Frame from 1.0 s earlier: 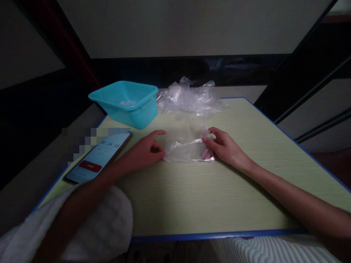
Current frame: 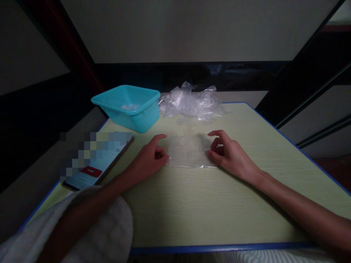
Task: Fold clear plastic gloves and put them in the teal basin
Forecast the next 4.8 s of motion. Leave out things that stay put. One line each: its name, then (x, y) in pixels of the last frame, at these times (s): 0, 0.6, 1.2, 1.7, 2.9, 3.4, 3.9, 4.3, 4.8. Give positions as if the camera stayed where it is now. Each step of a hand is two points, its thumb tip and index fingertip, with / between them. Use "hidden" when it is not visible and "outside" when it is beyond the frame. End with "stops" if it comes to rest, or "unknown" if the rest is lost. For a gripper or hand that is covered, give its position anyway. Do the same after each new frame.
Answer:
left hand: (168, 157)/(168, 138) (176, 163)/(180, 146) (183, 179)/(187, 154) (181, 178)/(188, 154) (180, 176)/(187, 155) unknown
right hand: (208, 152)/(207, 138) (204, 172)/(195, 148) unknown

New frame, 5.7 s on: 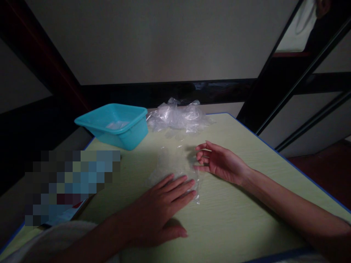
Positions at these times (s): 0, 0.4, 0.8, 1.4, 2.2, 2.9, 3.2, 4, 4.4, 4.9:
clear plastic glove: (176, 170) (177, 170) (177, 171) (176, 171) (181, 173) (180, 172) (180, 172) (180, 166) (181, 167) (187, 181)
left hand: (188, 238)/(199, 196) (190, 243)/(200, 198) (190, 244)/(201, 197) (189, 247)/(200, 197) (168, 192)/(171, 187) (168, 198)/(172, 188) (168, 198)/(171, 189) (165, 178)/(166, 182) (158, 171)/(163, 172) (148, 173)/(158, 179)
right hand: (202, 143)/(198, 149) (205, 140)/(199, 146) (213, 135)/(211, 139) (193, 178)/(184, 156) (196, 214)/(198, 206) (196, 206)/(194, 205) (192, 200)/(194, 201) (197, 184)/(194, 187) (206, 173)/(200, 177) (221, 171)/(217, 175)

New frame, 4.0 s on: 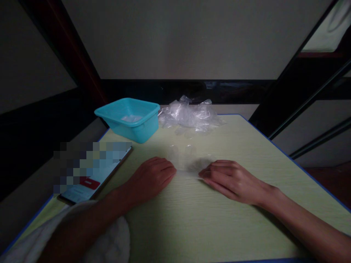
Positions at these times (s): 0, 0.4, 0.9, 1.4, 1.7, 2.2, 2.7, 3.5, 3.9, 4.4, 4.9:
clear plastic glove: (189, 162) (191, 163) (198, 176) (193, 188) (185, 188) (184, 185) (188, 171) (185, 185) (190, 188) stops
left hand: (174, 171)/(174, 176) (170, 164)/(173, 166) (162, 164)/(171, 171) (168, 160)/(167, 170) (168, 161)/(167, 167) (167, 160)/(167, 166) (166, 156)/(164, 151) (158, 148)/(156, 143) (159, 149)/(157, 145) (160, 150)/(158, 147) (169, 159)/(169, 153)
right hand: (207, 181)/(202, 183) (217, 171)/(210, 174) (234, 170)/(230, 173) (218, 162)/(219, 166) (199, 167)/(203, 169) (200, 164)/(202, 158) (207, 156)/(211, 153) (210, 205)/(213, 195) (211, 178)/(205, 170) (205, 199)/(193, 162) (221, 196)/(206, 181)

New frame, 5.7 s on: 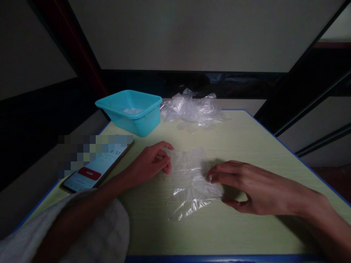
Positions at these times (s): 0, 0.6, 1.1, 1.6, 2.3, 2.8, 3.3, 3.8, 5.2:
clear plastic glove: (191, 182) (191, 183) (192, 183) (192, 181) (192, 173) (193, 166) (190, 162) (190, 165) (190, 165)
left hand: (170, 159)/(174, 153) (173, 161)/(177, 155) (173, 163)/(178, 157) (172, 164)/(178, 158) (171, 165)/(176, 159) (169, 164)/(173, 158) (166, 162)/(171, 156) (167, 164)/(170, 158) (169, 157)/(172, 142)
right hand: (228, 198)/(209, 187) (224, 196)/(210, 191) (219, 191)/(214, 189) (214, 177)/(204, 177) (221, 175)/(214, 179) (213, 164)/(218, 172) (209, 158)/(206, 151) (209, 159)/(207, 150) (210, 156)/(206, 148)

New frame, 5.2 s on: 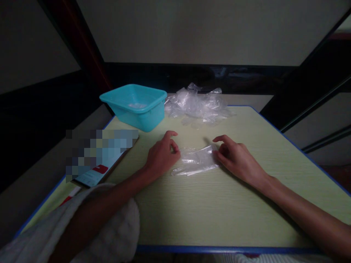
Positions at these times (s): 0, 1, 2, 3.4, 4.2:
left hand: (174, 152)/(177, 137) (174, 155)/(180, 142) (179, 156)/(187, 149) (179, 152)/(182, 153) (176, 147)/(180, 147)
right hand: (216, 151)/(211, 143) (218, 149)/(214, 141) (215, 170)/(211, 145) (212, 145)/(219, 142) (201, 167)/(199, 144)

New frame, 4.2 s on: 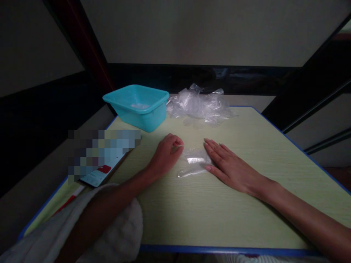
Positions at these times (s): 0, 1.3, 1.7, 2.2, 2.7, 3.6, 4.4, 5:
clear plastic glove: (199, 161) (202, 159) (199, 161) (204, 161) (207, 160) (208, 159) (202, 164) (202, 163)
left hand: (178, 147)/(182, 148) (180, 146)/(183, 147) (192, 161)/(196, 155) (202, 184)/(206, 162) (201, 185)/(206, 163) (186, 169)/(187, 168) (190, 168)/(194, 171) (189, 168)/(193, 170)
right hand: (204, 168)/(201, 145) (193, 191)/(184, 162) (198, 184)/(197, 149) (205, 179)/(204, 147) (209, 175)/(209, 145) (220, 154)/(218, 154) (215, 183)/(226, 189) (214, 178)/(223, 186)

